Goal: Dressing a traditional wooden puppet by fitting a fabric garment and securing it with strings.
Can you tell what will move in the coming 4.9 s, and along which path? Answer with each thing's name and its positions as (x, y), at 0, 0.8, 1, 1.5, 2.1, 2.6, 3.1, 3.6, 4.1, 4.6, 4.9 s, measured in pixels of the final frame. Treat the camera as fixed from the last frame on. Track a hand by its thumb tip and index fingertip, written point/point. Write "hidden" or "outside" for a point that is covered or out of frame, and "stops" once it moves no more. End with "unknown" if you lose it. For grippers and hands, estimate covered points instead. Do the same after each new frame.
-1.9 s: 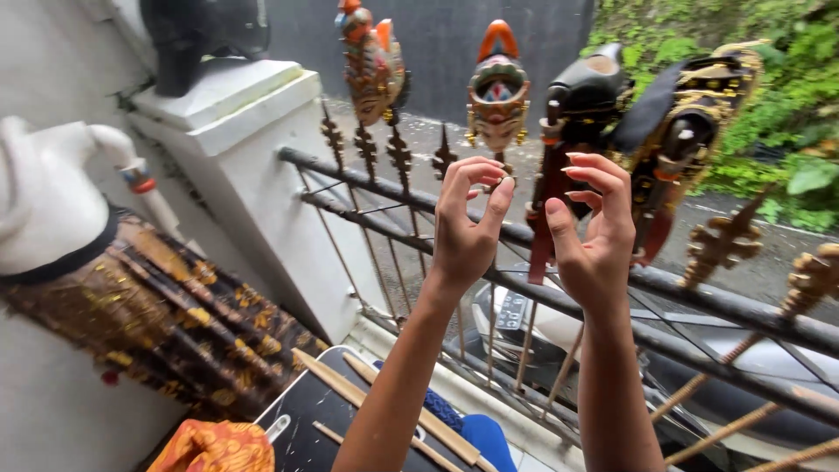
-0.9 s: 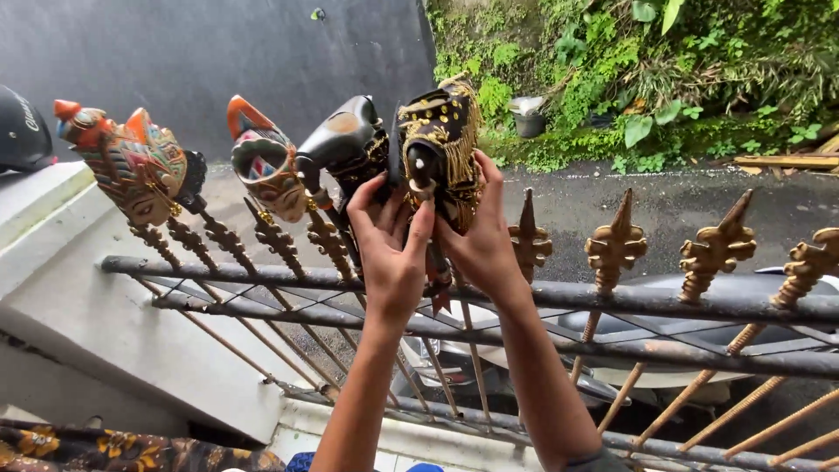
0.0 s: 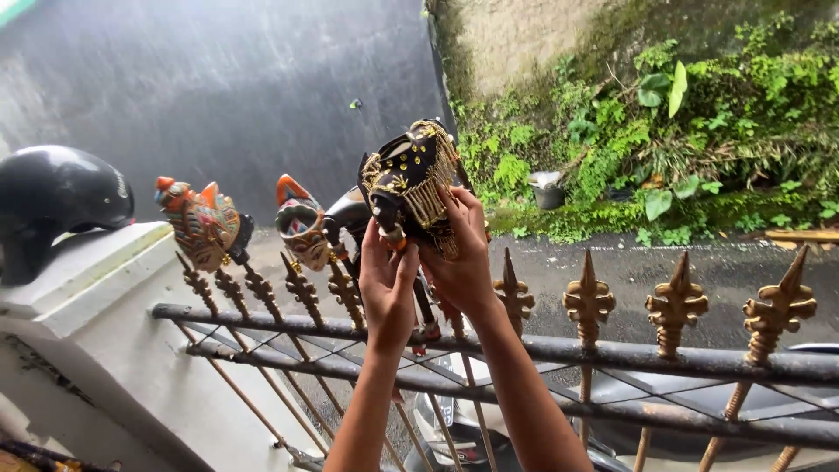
wooden puppet torso with black and gold beaded top: (413, 186) (146, 444) outside outside outside outside outside outside outside outside outside
left hand: (418, 250)/(379, 214) outside/(42, 451) outside outside outside outside outside outside outside outside outside
right hand: (416, 243)/(440, 187) (197, 448)/(190, 389) outside/(139, 456) outside outside outside outside outside outside outside outside

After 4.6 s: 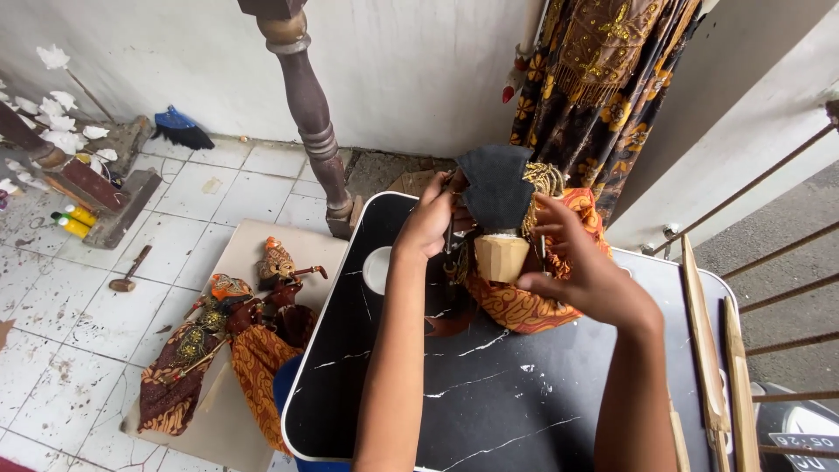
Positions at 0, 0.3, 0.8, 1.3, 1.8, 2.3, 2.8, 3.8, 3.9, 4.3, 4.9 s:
wooden puppet torso with black and gold beaded top: (499, 216) (503, 216) (537, 196) (566, 181) (575, 178) (577, 179) (567, 186) (559, 193) (556, 193) (547, 212) (579, 239)
left hand: (463, 168)/(463, 179) (468, 188)/(463, 156) (505, 196)/(474, 153) (518, 221)/(494, 151) (540, 249)/(523, 146) (534, 244)/(549, 173) (513, 225)/(534, 169) (526, 230)/(551, 180) (530, 230)/(549, 179) (541, 240)/(535, 168) (582, 267)/(579, 182)
right hand: (517, 291)/(536, 196) (510, 286)/(528, 192) (567, 239)/(565, 182) (585, 235)/(601, 179) (580, 233)/(605, 178) (577, 238)/(606, 176) (567, 246)/(598, 181) (574, 237)/(583, 185) (573, 238)/(581, 186) (591, 236)/(590, 208) (570, 269)/(597, 202)

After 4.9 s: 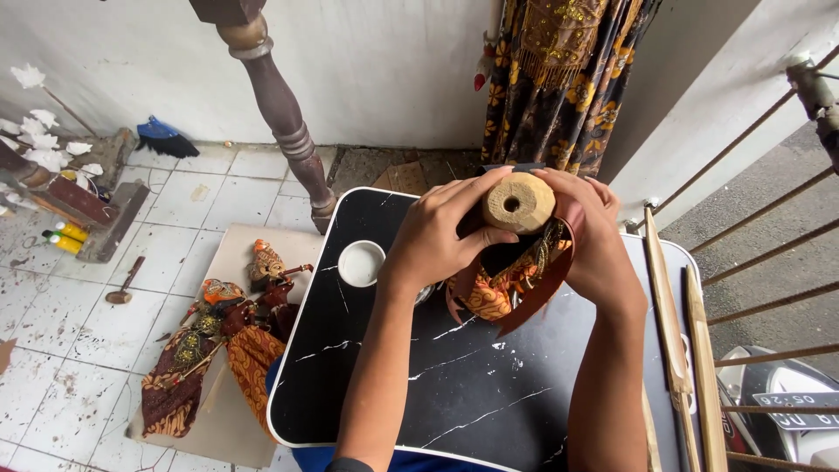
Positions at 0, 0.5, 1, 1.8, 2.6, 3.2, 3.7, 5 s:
wooden puppet torso with black and gold beaded top: (520, 214) (589, 210) (630, 181) (613, 209) (505, 269) (529, 269) (476, 205) (477, 213)
orange batik drawstring skirt: (505, 282) (505, 282) (516, 242) (442, 181) (477, 196) (497, 187) (498, 207) (471, 226)
left hand: (520, 239)/(512, 159) (469, 183)/(493, 168) (530, 344)/(538, 252) (402, 192)/(398, 152) (443, 180)/(484, 167) (458, 178)/(477, 166) (481, 217)/(495, 172) (487, 240)/(493, 185)
right hand: (521, 243)/(537, 177) (588, 222)/(617, 166) (644, 219)/(664, 170) (601, 239)/(611, 200) (520, 248)/(511, 226) (524, 230)/(517, 223) (530, 296)/(537, 202) (521, 255)/(515, 241)

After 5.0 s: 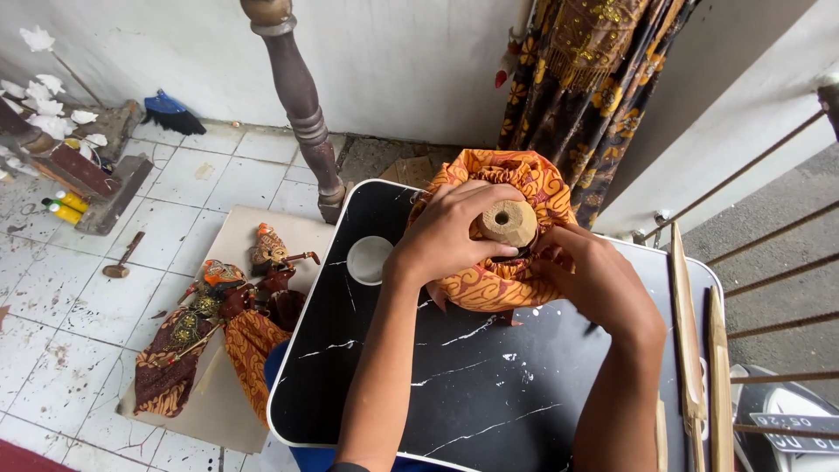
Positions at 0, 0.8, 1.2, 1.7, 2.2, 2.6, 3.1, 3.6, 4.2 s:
wooden puppet torso with black and gold beaded top: (506, 223) (517, 237) (531, 235) (546, 230) (551, 220) (537, 221) (533, 223) (532, 220) (530, 235)
orange batik drawstring skirt: (498, 236) (508, 265) (517, 261) (522, 260) (521, 252) (512, 253) (513, 256) (520, 255) (512, 264)
left hand: (514, 252)/(526, 194) (516, 270)/(528, 209) (529, 264)/(533, 203) (505, 263)/(514, 208) (503, 244)/(492, 207) (485, 219)/(479, 230) (476, 251)/(471, 233) (501, 280)/(510, 253) (477, 263)/(493, 232)
right hand: (544, 269)/(539, 253) (506, 277)/(529, 219) (515, 260)/(527, 206) (544, 247)/(552, 200) (554, 242)/(564, 195) (539, 241)/(546, 197) (540, 243)/(543, 200) (538, 240)/(543, 197) (536, 263)/(541, 212)

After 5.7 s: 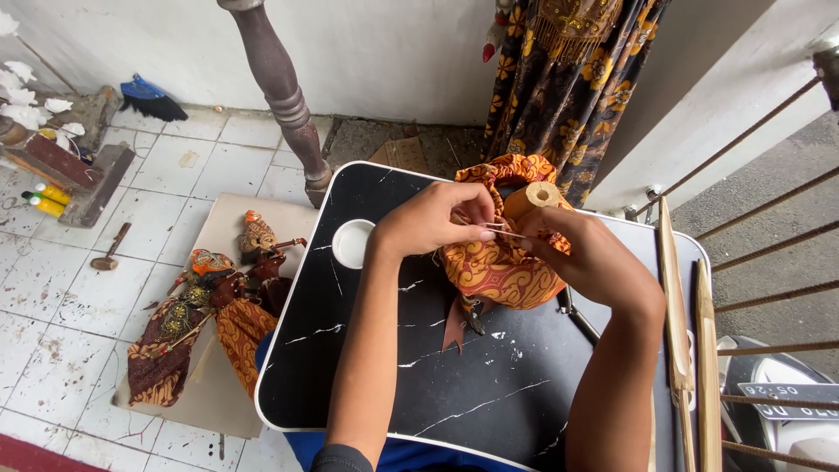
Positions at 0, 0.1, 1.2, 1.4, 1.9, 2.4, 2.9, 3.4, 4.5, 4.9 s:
wooden puppet torso with black and gold beaded top: (531, 202) (531, 202) (531, 202) (531, 202) (531, 202) (530, 214) (516, 210) (535, 222) stops
orange batik drawstring skirt: (507, 246) (508, 246) (509, 247) (512, 247) (513, 248) (515, 257) (509, 256) (515, 262) stops
left hand: (492, 239)/(495, 222) (482, 236)/(485, 224) (478, 186)/(465, 198) (451, 172)/(440, 188) (473, 185)/(449, 179) (532, 243)/(518, 196) (499, 237)/(499, 196) (488, 271)/(468, 237) (494, 235)/(493, 239) (512, 217)/(501, 227)
right hand: (526, 250)/(523, 242) (532, 255)/(526, 250) (551, 276)/(551, 278) (575, 276)/(576, 282) (577, 270)/(570, 230) (530, 248)/(524, 197) (541, 241)/(553, 223) (556, 254)/(557, 257) (544, 251)/(549, 236) (553, 248)/(544, 251)

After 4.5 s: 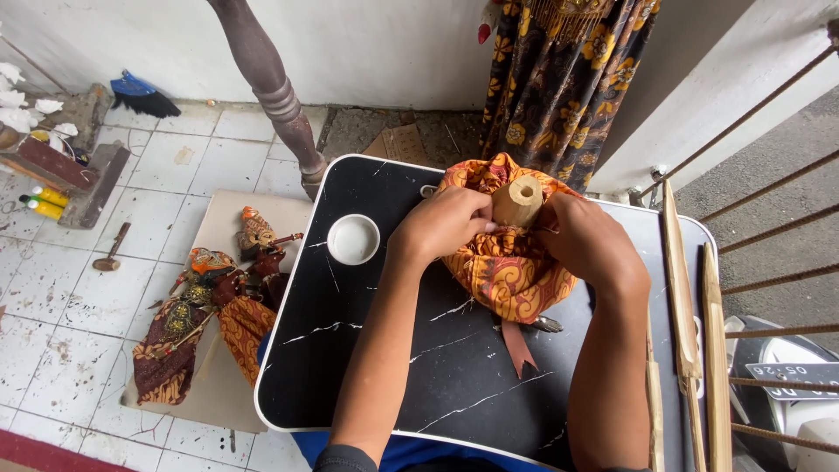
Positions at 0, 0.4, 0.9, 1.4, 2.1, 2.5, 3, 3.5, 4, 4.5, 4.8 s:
left hand: (491, 225)/(490, 230) (508, 207)/(496, 218) (507, 236)/(494, 247) (491, 222)/(479, 233) (496, 177)/(497, 195) (512, 190)/(495, 198) (489, 235)/(479, 223) (485, 255)/(467, 241) (525, 212)/(508, 240) (466, 163)/(453, 186) (460, 158)/(445, 183)
right hand: (544, 240)/(549, 224) (553, 237)/(543, 240) (549, 245)/(545, 254) (559, 239)/(573, 270) (566, 259)/(558, 235) (559, 239)/(562, 225) (574, 214)/(576, 235) (583, 207)/(587, 227) (575, 207)/(581, 229) (585, 206)/(603, 228) (596, 201)/(612, 224)

